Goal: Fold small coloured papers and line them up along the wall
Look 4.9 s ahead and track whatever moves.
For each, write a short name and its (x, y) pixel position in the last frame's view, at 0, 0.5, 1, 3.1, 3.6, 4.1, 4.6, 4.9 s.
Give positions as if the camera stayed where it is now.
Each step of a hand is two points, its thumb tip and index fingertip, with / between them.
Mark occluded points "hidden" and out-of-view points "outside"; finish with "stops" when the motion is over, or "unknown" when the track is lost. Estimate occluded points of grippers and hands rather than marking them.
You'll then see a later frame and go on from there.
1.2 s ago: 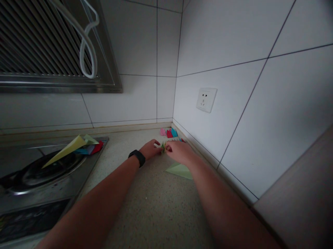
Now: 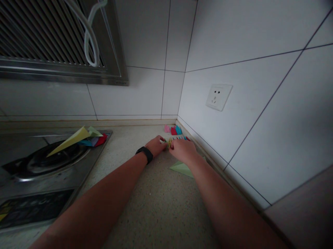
large yellow paper airplane: (73, 139) (73, 139) (73, 139) (73, 139) (73, 139) (76, 134) (76, 132) (101, 127)
left hand: (168, 144)/(164, 142) (167, 144)/(165, 142) (167, 144)/(164, 142) (165, 143)/(164, 141) (150, 151)/(153, 152) (77, 144)/(78, 140) (73, 141)/(75, 139) (94, 142)/(100, 134)
right hand: (172, 148)/(174, 147) (170, 149)/(173, 148) (172, 148)/(175, 148) (147, 167)/(152, 170) (148, 171)/(153, 175) (145, 173)/(150, 177) (143, 173)/(148, 176) (144, 173)/(145, 175)

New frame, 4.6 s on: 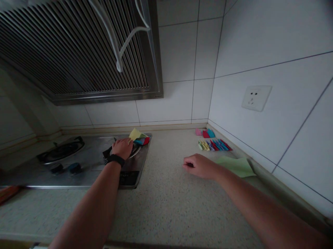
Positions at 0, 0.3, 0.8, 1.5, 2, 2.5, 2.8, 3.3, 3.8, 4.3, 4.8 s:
large yellow paper airplane: (134, 135) (152, 131) (182, 147) (180, 152) (183, 155) (186, 155) (187, 159) (188, 157) (187, 157) (186, 159) (182, 163)
left hand: (134, 140)/(134, 140) (150, 141)/(152, 135) (174, 154)/(176, 148) (174, 159)/(175, 153) (177, 158)/(178, 157) (183, 166)/(183, 168) (187, 176)/(189, 179) (188, 181)/(189, 181) (187, 175)/(189, 177) (188, 173)/(189, 177) (186, 167)/(188, 169)
right hand: (185, 167)/(189, 171) (186, 168)/(186, 170) (185, 158)/(184, 156) (192, 157)/(185, 141) (188, 155)/(187, 152) (191, 151)/(192, 151) (190, 150)/(190, 148) (191, 148)/(190, 147) (190, 149)/(190, 147) (188, 150)/(188, 148) (184, 153)/(184, 151)

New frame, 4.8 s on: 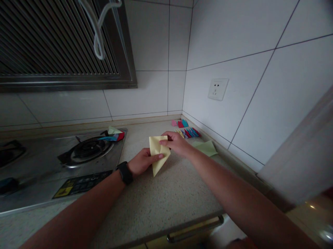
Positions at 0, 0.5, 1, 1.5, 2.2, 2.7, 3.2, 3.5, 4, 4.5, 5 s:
large yellow paper airplane: (159, 152) (162, 143) (164, 140) (165, 141) (162, 143) (160, 142) (159, 140) (161, 141) (158, 136) (160, 137) (162, 140)
left hand: (163, 156)/(165, 158) (161, 154)/(159, 161) (153, 149)/(152, 151) (150, 145)/(151, 143) (151, 147)/(152, 143) (151, 146)/(152, 144) (150, 147)/(152, 142) (153, 151)/(153, 143) (149, 144)/(151, 153) (148, 144)/(151, 153) (151, 146)/(153, 153)
right hand: (160, 143)/(160, 141) (167, 135)/(169, 135) (172, 135)/(175, 136) (171, 137)/(171, 136) (169, 141)/(167, 137) (168, 142)/(166, 139) (168, 141)/(166, 138) (170, 138)/(167, 133) (177, 127)/(170, 128) (177, 128)/(172, 129) (170, 137)/(169, 138)

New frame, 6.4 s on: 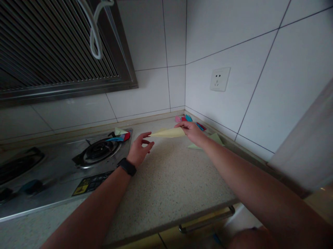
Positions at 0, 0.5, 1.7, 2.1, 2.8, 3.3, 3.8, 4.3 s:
large yellow paper airplane: (169, 133) (169, 131) (179, 117) (180, 120) (203, 130) (205, 138) (204, 141) (200, 147)
left hand: (154, 143)/(152, 134) (158, 148)/(159, 144) (159, 151)/(161, 148) (159, 153)/(161, 150) (159, 153)/(161, 152) (160, 154)/(161, 155) stops
right hand: (178, 129)/(175, 128) (180, 127)/(178, 126) (185, 121)/(183, 121) (188, 119)/(186, 117) (212, 124)/(209, 123) (213, 131)/(209, 130) (210, 137)/(207, 133) (198, 144)/(194, 143)

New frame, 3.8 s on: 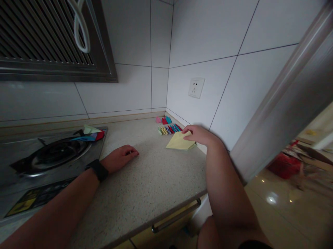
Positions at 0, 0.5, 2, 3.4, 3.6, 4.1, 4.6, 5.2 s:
left hand: (138, 153)/(138, 155) (137, 153)/(138, 155) (136, 154)/(139, 155) (92, 144)/(91, 143) (93, 145)/(92, 142) (91, 143)/(89, 140) (94, 143)/(90, 143) (93, 142)/(89, 140)
right hand: (186, 137)/(183, 134) (175, 144)/(172, 142) (165, 138)/(160, 139) (141, 155)/(137, 153) stops

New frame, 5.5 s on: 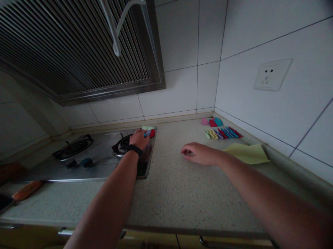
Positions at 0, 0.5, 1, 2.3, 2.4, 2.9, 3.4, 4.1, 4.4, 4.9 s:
blue folded paper crane: (145, 134) (145, 134) (144, 134) (145, 127) (152, 128) (184, 137) (185, 141) (184, 137) (184, 135) (182, 140)
left hand: (147, 136)/(147, 132) (139, 131)/(142, 135) (139, 130)/(144, 137) (140, 126)/(145, 127) (139, 124)/(149, 126) (161, 129)/(177, 132) (163, 132)/(182, 137) (157, 130)/(177, 135) (164, 132)/(166, 148) (179, 141)/(180, 143)
right hand: (186, 157)/(182, 155) (186, 158)/(182, 155) (186, 158)/(182, 156) (187, 158)/(181, 150) (187, 155)/(181, 150) (185, 141)/(185, 135) (184, 148)/(184, 139) (186, 140)/(185, 136) (187, 139)/(185, 136) (185, 144)/(182, 141)

